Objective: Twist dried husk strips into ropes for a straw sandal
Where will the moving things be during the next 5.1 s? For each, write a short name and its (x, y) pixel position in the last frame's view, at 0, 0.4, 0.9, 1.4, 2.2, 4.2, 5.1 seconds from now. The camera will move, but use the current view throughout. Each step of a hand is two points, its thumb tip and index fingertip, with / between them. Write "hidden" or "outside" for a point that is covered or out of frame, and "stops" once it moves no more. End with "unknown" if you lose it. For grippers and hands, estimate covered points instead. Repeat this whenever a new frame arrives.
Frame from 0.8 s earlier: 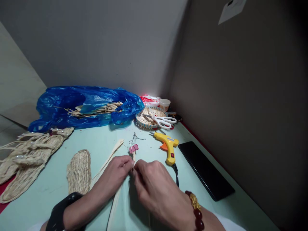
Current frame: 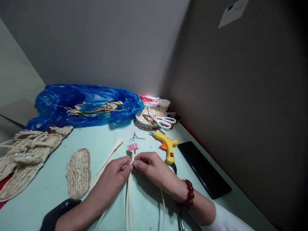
pale braided husk strips: (131, 169) (134, 167) (133, 166) (135, 162) (132, 167) (133, 166) (132, 170)
left hand: (135, 165)/(131, 173) (134, 167)/(131, 180) (137, 180)/(137, 190) (139, 159)/(136, 167) (137, 166)/(134, 172) unknown
right hand: (134, 163)/(136, 172) (139, 163)/(138, 170) (134, 163)/(135, 168) (137, 163)/(135, 169) (132, 182)/(133, 181) (133, 166)/(132, 176) (141, 179)/(139, 183)

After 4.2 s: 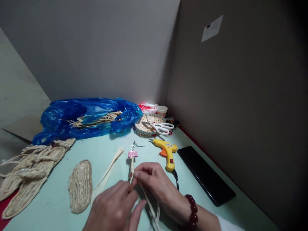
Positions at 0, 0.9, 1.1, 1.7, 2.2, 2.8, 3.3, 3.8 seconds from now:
pale braided husk strips: (132, 175) (132, 179) (131, 180) (129, 182) (128, 180) (132, 182) (132, 178) (131, 182)
right hand: (133, 175)/(132, 186) (142, 188)/(140, 193) (140, 206)/(134, 199) (133, 181)/(136, 183) (132, 179)/(132, 185) (132, 182)/(131, 194) (132, 182)/(131, 187) (142, 186)/(145, 198)

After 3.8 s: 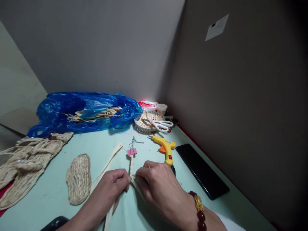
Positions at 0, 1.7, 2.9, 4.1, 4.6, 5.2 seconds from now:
pale braided husk strips: (131, 176) (132, 174) (128, 181) (131, 178) (130, 181) (127, 186)
left hand: (133, 177)/(126, 190) (129, 181)/(127, 182) (135, 180)/(127, 192) (130, 204)/(128, 221) (133, 181)/(129, 189) (133, 184)/(125, 198)
right hand: (142, 179)/(144, 191) (132, 178)/(129, 191) (128, 188)/(131, 188) (128, 180)/(128, 199) (132, 185)/(128, 205) (131, 217)/(129, 216)

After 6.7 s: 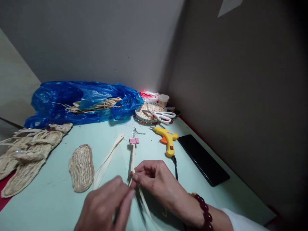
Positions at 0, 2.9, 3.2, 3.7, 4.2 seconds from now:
pale braided husk strips: (133, 172) (130, 180) (128, 185) (130, 179) (136, 176)
left hand: (130, 188)/(131, 203) (135, 172)/(135, 181) (138, 180)/(134, 193) (134, 184)/(127, 202) (131, 204)/(133, 221)
right hand: (130, 176)/(132, 180) (122, 230)/(120, 214) (134, 181)/(135, 187) (134, 179)/(143, 193) (137, 177)/(141, 198)

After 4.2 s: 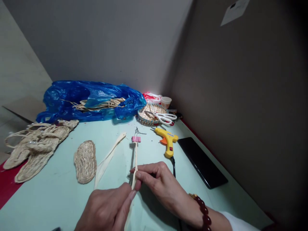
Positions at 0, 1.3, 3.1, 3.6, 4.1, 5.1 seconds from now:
pale braided husk strips: (135, 172) (133, 176) (131, 176) (132, 176) (130, 179) (131, 180)
left hand: (129, 198)/(130, 213) (137, 178)/(126, 186) unknown
right hand: (136, 173)/(138, 193) (139, 184)/(145, 201) (134, 182)/(141, 200) (134, 181)/(131, 199) (137, 187)/(136, 200) (128, 186)/(133, 200)

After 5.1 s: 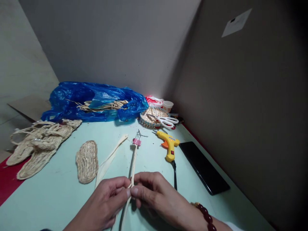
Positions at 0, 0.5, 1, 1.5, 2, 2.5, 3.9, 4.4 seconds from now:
left hand: (141, 191)/(134, 201) (132, 198)/(125, 222) unknown
right hand: (130, 187)/(134, 201) (136, 186)/(133, 199) (131, 188)/(128, 196) (137, 192)/(135, 207) (133, 215)/(136, 224) (129, 200)/(133, 197) (130, 196)/(134, 195) (139, 194)/(139, 205)

